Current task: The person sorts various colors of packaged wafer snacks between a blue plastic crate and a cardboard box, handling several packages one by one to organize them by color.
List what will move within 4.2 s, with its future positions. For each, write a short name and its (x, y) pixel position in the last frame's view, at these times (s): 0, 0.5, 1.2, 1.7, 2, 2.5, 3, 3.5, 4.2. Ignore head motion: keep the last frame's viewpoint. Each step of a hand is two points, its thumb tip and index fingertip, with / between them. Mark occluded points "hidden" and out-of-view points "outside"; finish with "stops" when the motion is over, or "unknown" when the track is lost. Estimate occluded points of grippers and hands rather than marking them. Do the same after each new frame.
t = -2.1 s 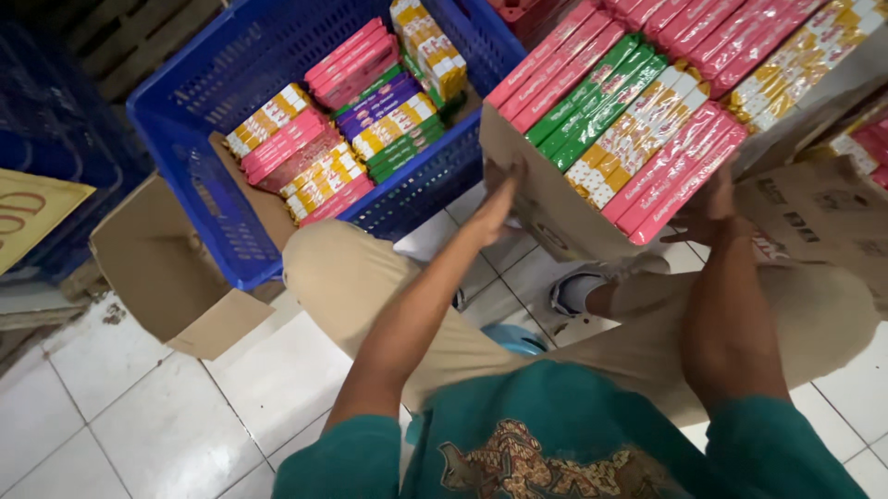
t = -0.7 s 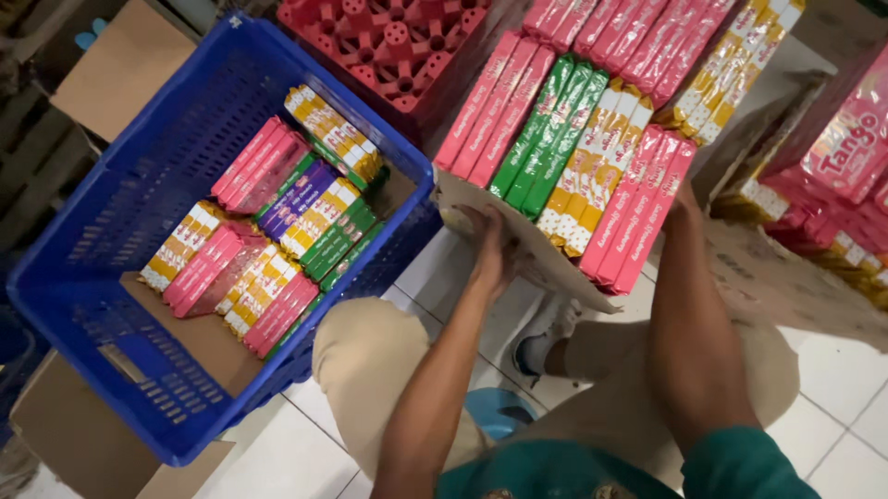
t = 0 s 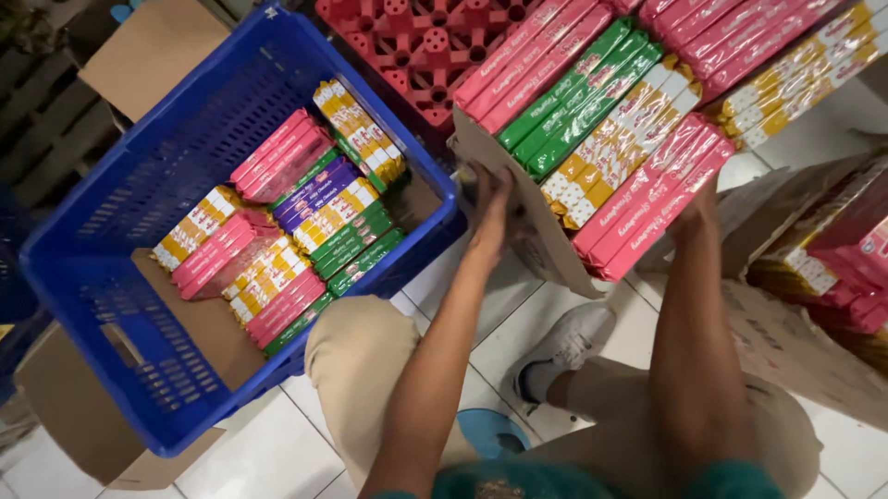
large cardboard box full of wafer packs: (624, 128) (627, 133) (573, 182) (573, 182) (573, 182) hidden hidden hidden hidden
small open cardboard box: (94, 413) (94, 413) (94, 413) (94, 413) (94, 413) (94, 413) (100, 417) (179, 440) (174, 452)
left hand: (506, 166)/(474, 163) (528, 218)/(480, 186) (492, 330)/(475, 264) (395, 322)/(382, 301) (303, 372)/(292, 354) (201, 448)/(179, 432) (187, 408)/(198, 407) (285, 441)/(276, 424) (252, 455)/(225, 427)
right hand: (709, 136)/(687, 148) (761, 156)/(735, 150) (657, 232)/(667, 215) (368, 259)/(351, 244) (322, 350)/(298, 324) (223, 433)/(180, 421) (222, 426)/(183, 426) (226, 433)/(175, 424) (197, 384)/(222, 361)

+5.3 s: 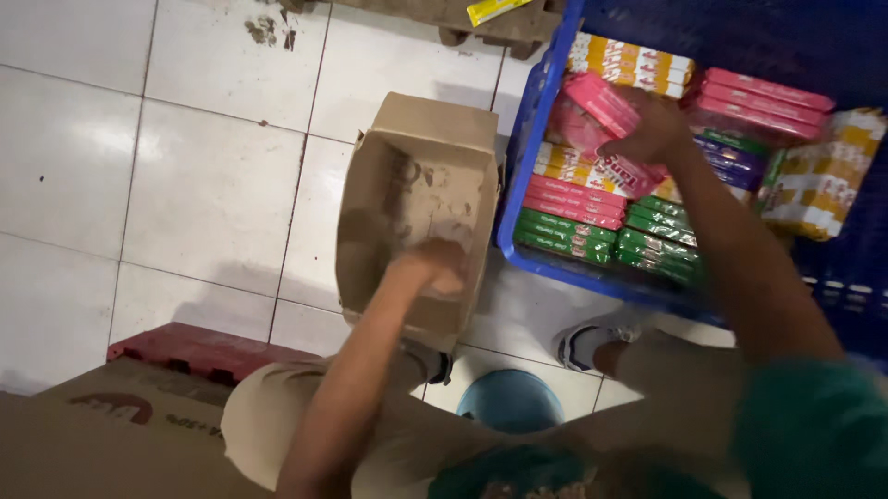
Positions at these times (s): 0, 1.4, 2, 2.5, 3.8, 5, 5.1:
stack of pink wafer packs: (608, 132) (432, 205) (436, 173) (437, 171) (426, 166) stops
stack of yellow and white wafer packs: (631, 65) (631, 65) (631, 65) (631, 65) (626, 76) (634, 189) (608, 221)
left hand: (453, 286)/(449, 288) (429, 235)/(432, 192) (454, 173)/(454, 151) (453, 185)/(454, 157) (538, 176)/(544, 104) (592, 185)/(629, 155) (598, 243)/(573, 168)
right hand: (602, 155)/(615, 90) (497, 293)/(501, 221) (490, 294)/(502, 216) (496, 295)/(505, 218) (594, 111)/(616, 56) (629, 216)/(661, 154) (594, 227)/(618, 171)

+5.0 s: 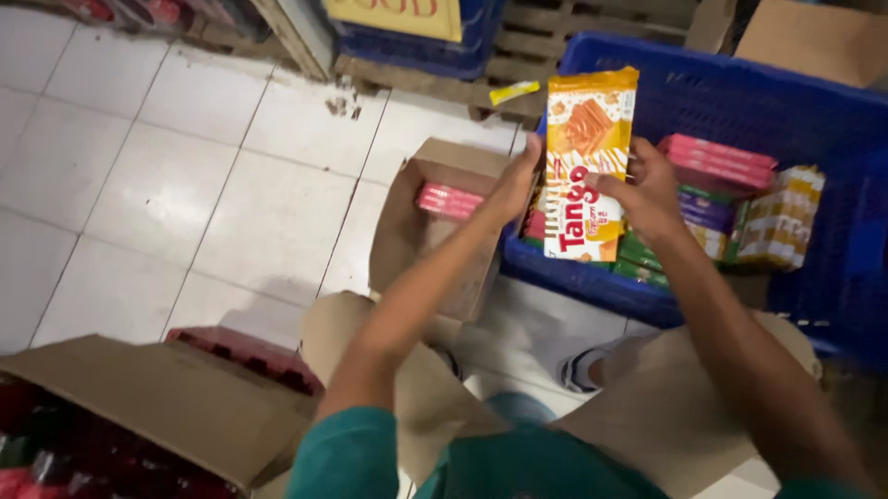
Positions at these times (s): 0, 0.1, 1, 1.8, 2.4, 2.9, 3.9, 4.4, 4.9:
stack of yellow and white wafer packs: (588, 164) (566, 174) (432, 224) (441, 215) stops
stack of pink wafer packs: (719, 164) (719, 164) (719, 164) (719, 164) (719, 164) (719, 164) (701, 181) (664, 161) (597, 174)
left hand: (550, 138)/(584, 143) (555, 171)/(544, 142) (446, 245)/(463, 216) (468, 211)/(482, 200) (473, 232)/(485, 207) (542, 221)/(545, 203) (564, 217)/(553, 202) (554, 225)/(552, 205) (523, 174)/(555, 167)
right hand: (587, 184)/(609, 148) (563, 190)/(581, 159) (505, 266)/(507, 217) (503, 260)/(508, 216) (502, 256)/(499, 206) (580, 197)/(583, 182) (693, 191)/(694, 156) (657, 178)/(674, 131) (590, 216)/(620, 148)

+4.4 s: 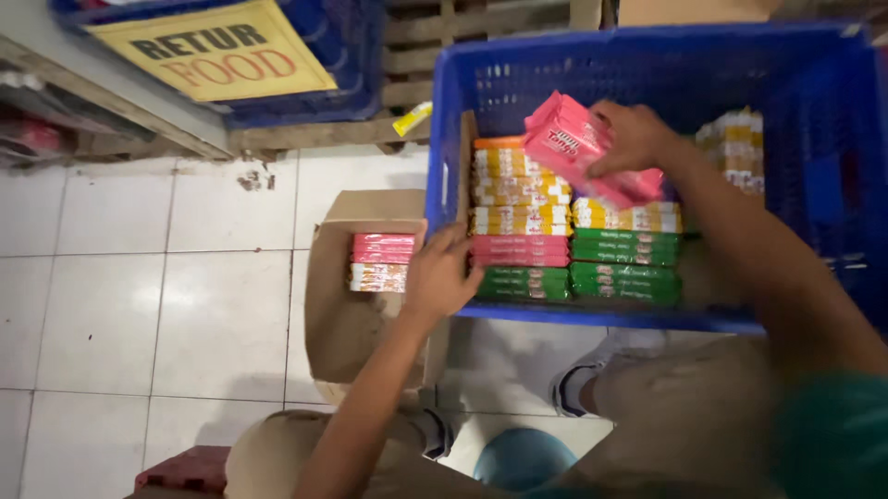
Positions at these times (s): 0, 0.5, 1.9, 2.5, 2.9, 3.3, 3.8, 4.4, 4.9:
stack of pink wafer packs: (590, 150) (493, 225) (379, 313) stops
stack of yellow and white wafer packs: (733, 150) (733, 150) (733, 150) (733, 150) (733, 150) (733, 150) (733, 150) (725, 162) (698, 172)
left hand: (483, 269)/(476, 247) (406, 256)/(448, 227) (381, 317)/(385, 293) (393, 300)/(398, 281) (407, 317)/(405, 295) (438, 215)/(437, 216) (515, 296)/(500, 279) (516, 296)/(500, 287) (522, 296)/(500, 285)
right hand: (581, 180)/(585, 122) (486, 293)/(495, 206) (440, 336)/(432, 269) (436, 337)/(428, 270) (436, 339)/(426, 270) (460, 336)/(443, 266) (637, 187)/(664, 177) (701, 188)/(734, 152) (685, 176)/(733, 139)

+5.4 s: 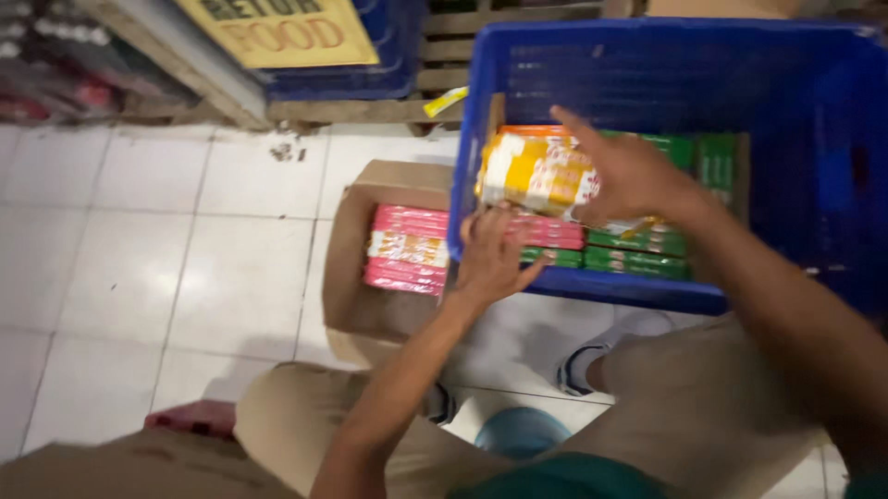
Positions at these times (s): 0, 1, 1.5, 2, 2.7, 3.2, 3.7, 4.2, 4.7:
stack of yellow and white wafer packs: (548, 173) (373, 263) (372, 296) (389, 310) (385, 305) (395, 303) stops
left hand: (551, 257)/(526, 233) (396, 266)/(354, 238) (396, 287)/(359, 273) (418, 309)/(418, 309) (419, 283)/(390, 287) (446, 221)/(432, 200) (521, 234)/(512, 231) (526, 232)/(515, 231) (528, 233)/(520, 229)
right hand: (579, 225)/(556, 118) (464, 293)/(441, 269) (464, 284)/(452, 265) (461, 277)/(449, 263) (452, 275)/(443, 261) (466, 247)/(460, 244) (622, 194)/(624, 181) (694, 227)/(700, 226) (701, 249)/(704, 254)

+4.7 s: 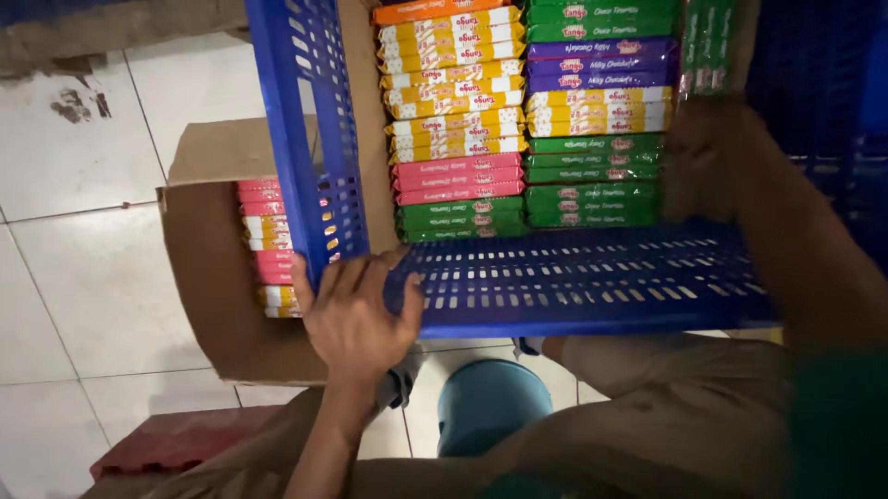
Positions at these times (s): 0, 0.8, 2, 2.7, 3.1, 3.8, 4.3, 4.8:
stack of green wafer packs: (595, 158) (594, 161) (587, 177) (326, 379) (170, 325) (249, 210) (251, 210) (243, 204)
left hand: (413, 277)/(403, 259) (406, 285)/(393, 266) (399, 290)/(376, 276) (371, 405)/(214, 412) (197, 381)/(111, 317) (303, 209)/(300, 192) (301, 229)/(295, 192) (384, 274)/(354, 234)
right hand: (669, 153)/(673, 159) (667, 137)/(686, 147) (542, 161)/(607, 131) (324, 320)/(321, 282) (312, 364)/(297, 293) (324, 355)/(288, 307) (347, 340)/(296, 304) (462, 303)/(479, 281)

